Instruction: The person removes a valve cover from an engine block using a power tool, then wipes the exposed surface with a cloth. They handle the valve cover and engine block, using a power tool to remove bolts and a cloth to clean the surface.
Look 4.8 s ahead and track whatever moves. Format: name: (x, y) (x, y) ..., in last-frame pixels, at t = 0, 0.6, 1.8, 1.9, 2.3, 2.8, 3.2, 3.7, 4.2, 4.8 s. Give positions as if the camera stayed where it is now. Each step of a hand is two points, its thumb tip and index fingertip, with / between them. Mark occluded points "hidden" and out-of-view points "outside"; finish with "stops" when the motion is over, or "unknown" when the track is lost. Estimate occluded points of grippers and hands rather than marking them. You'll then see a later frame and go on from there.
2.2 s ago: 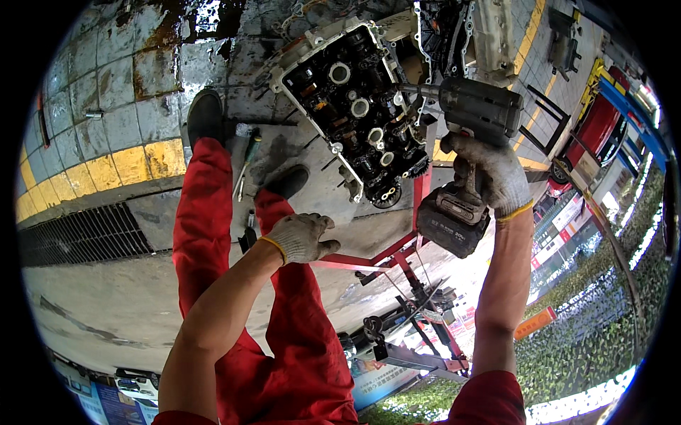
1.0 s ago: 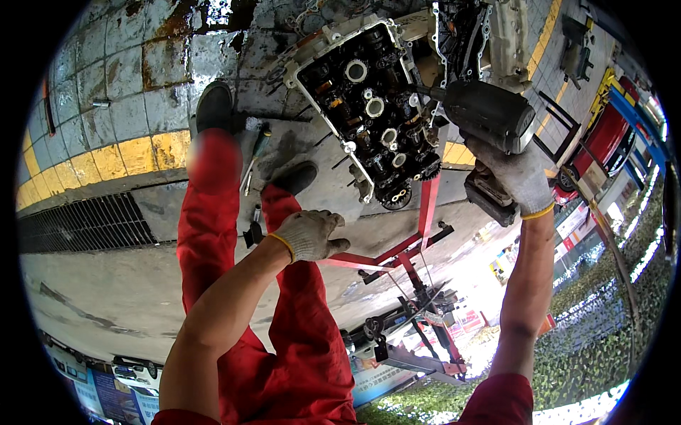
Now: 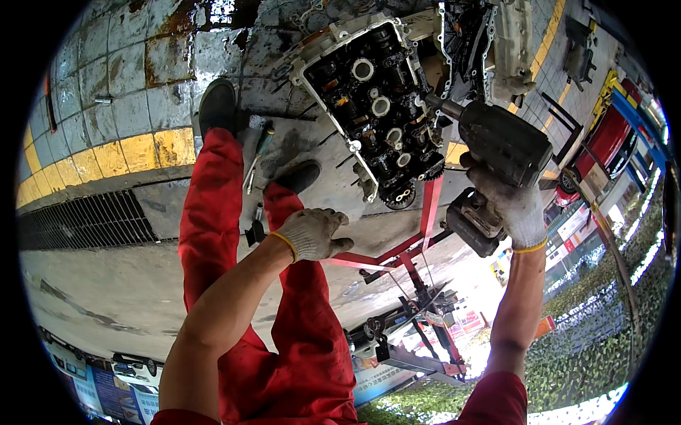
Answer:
black cordless impact wrench: (497, 156) (477, 158) (471, 159) (487, 161) (487, 155) (484, 153) (482, 153) (494, 173) (482, 181) (483, 182)
right hand: (476, 176)/(474, 151) (459, 179)/(460, 151) (451, 184)/(467, 151) (463, 177)/(475, 148) (463, 166)/(468, 149) (460, 163)/(465, 150) (460, 165)/(468, 138) (471, 182)/(476, 163) (460, 193)/(462, 179) (462, 190)/(468, 173)

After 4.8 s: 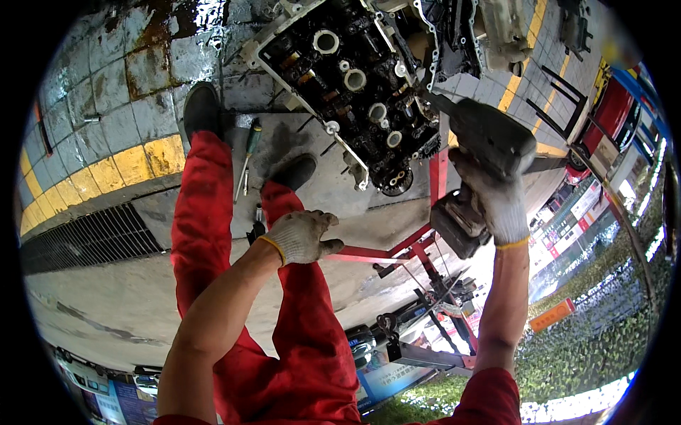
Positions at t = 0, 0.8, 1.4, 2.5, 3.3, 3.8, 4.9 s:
black cordless impact wrench: (485, 152) (481, 161) (466, 167) (481, 177) (482, 181) (473, 191) (486, 196)
right hand: (462, 164)/(467, 144) (457, 175)/(455, 155) (442, 182)/(453, 160) (460, 188)/(462, 179) (460, 190)/(464, 175) (448, 204)/(450, 190) (464, 205)/(466, 193)

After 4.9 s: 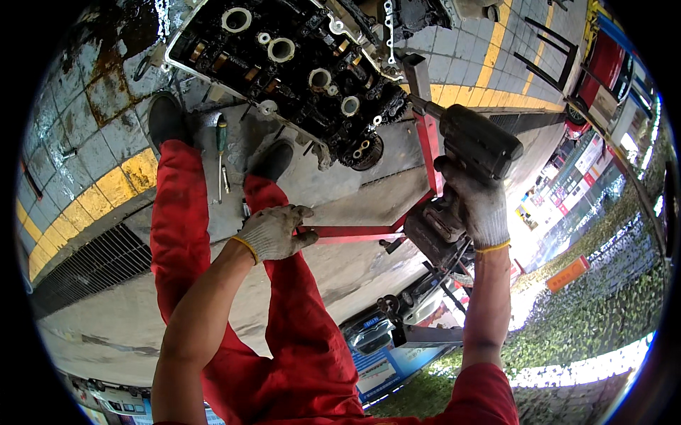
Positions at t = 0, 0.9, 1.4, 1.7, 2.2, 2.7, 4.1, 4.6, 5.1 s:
black cordless impact wrench: (471, 157) (455, 145) (464, 156) (447, 178) (440, 173) (437, 193) (407, 222) (403, 222) (395, 214)
right hand: (446, 171)/(447, 157) (434, 160)/(437, 156) (442, 176)/(459, 147) (425, 201)/(431, 173) (419, 187)/(429, 158) (411, 216)/(416, 191) (391, 245)/(382, 235) (387, 247)/(384, 229) (380, 246)/(381, 219)

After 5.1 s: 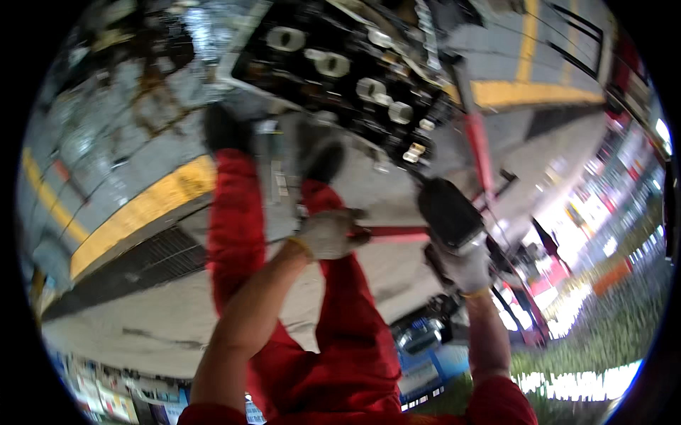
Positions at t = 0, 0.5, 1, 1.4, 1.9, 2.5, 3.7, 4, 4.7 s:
black cordless impact wrench: (448, 217) (449, 267) (319, 276) (282, 302) (258, 326) (253, 316) (265, 319) (251, 289) (167, 194)
left hand: (367, 238)/(360, 217) (316, 230)/(308, 203) (139, 284)/(132, 271) (112, 277)/(120, 276) (73, 279)/(80, 281) (72, 278)/(75, 283) (102, 301)/(101, 289) (89, 266)/(90, 262) (67, 179)/(66, 180)
right hand: (433, 247)/(435, 221) (424, 267)/(441, 246) (319, 290)/(322, 271) (267, 304)/(273, 288) (246, 327)/(252, 324) (242, 313)/(251, 301) (262, 306)/(267, 311) (255, 285)/(266, 287) (192, 190)/(214, 183)

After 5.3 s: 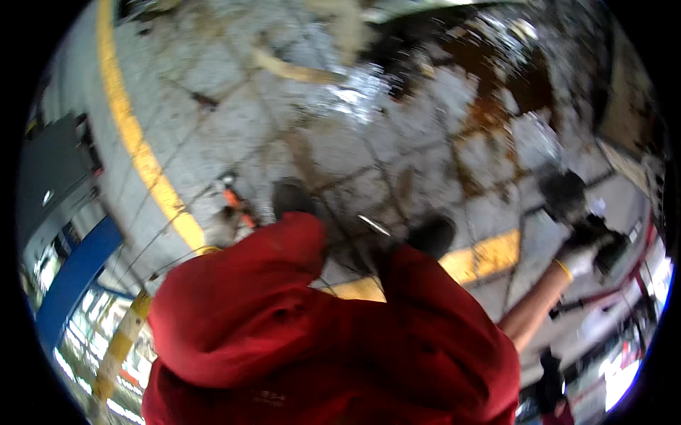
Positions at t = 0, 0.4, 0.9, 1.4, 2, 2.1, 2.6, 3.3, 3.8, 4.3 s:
grey four-cylinder engine block: (388, 15) (388, 15) (388, 15) (388, 15) (388, 15) (388, 15) (388, 15) (388, 15) (388, 15) outside
screwdriver with red and black handle: (200, 98) (200, 98) (200, 98) (169, 126) (152, 152) stops
dirty beige strap: (293, 71) (293, 71) (293, 71) (293, 71) (293, 71) (293, 71) (317, 87) hidden hidden hidden
left hand: (243, 209)/(230, 221) (237, 202)/(229, 209) (185, 156)/(176, 165) (177, 116)/(170, 116) (281, 76)/(268, 57) (297, 94)/(286, 74) (316, 89)/(305, 81) (338, 85)/(323, 87) (349, 80)/(344, 89) (348, 95)/(334, 100)
right hand: (605, 235)/(601, 221) (597, 202)/(598, 198) (575, 220)/(579, 223) (538, 205)/(545, 199) (472, 125)/(484, 102) (462, 115)/(475, 87) (405, 75)/(442, 63) (404, 69)/(439, 60) (413, 19)/outside (355, 60)/outside

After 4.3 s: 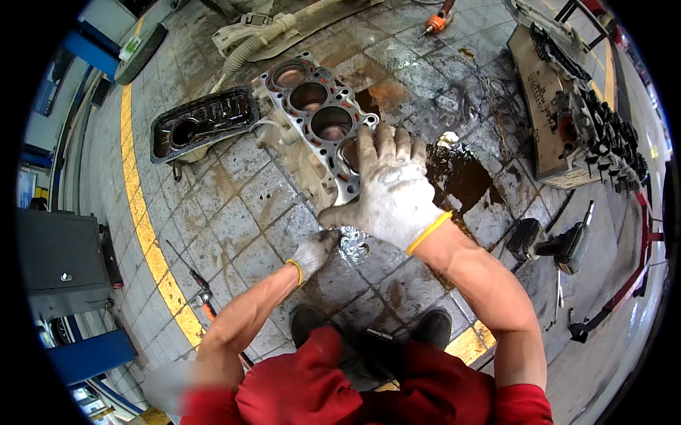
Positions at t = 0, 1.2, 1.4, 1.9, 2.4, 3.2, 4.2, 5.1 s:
grey four-cylinder engine block: (322, 133) (345, 163) (340, 161) (319, 168) (332, 159) (335, 152) (347, 135) (368, 139)
left hand: (337, 235)/(328, 240) (327, 277)/(321, 285) (327, 282)/(323, 280) (329, 283)/(322, 285) (342, 283)/(337, 279) (353, 281)/(343, 277) (253, 91)/(255, 86) (270, 125)/(249, 114)
right hand: (336, 213)/(374, 127) (417, 220)/(428, 136) (419, 212)/(428, 147) (388, 220)/(391, 163) (365, 223)/(368, 177) (342, 213)/(351, 194) (335, 206)/(337, 200) (395, 175)/(395, 150)

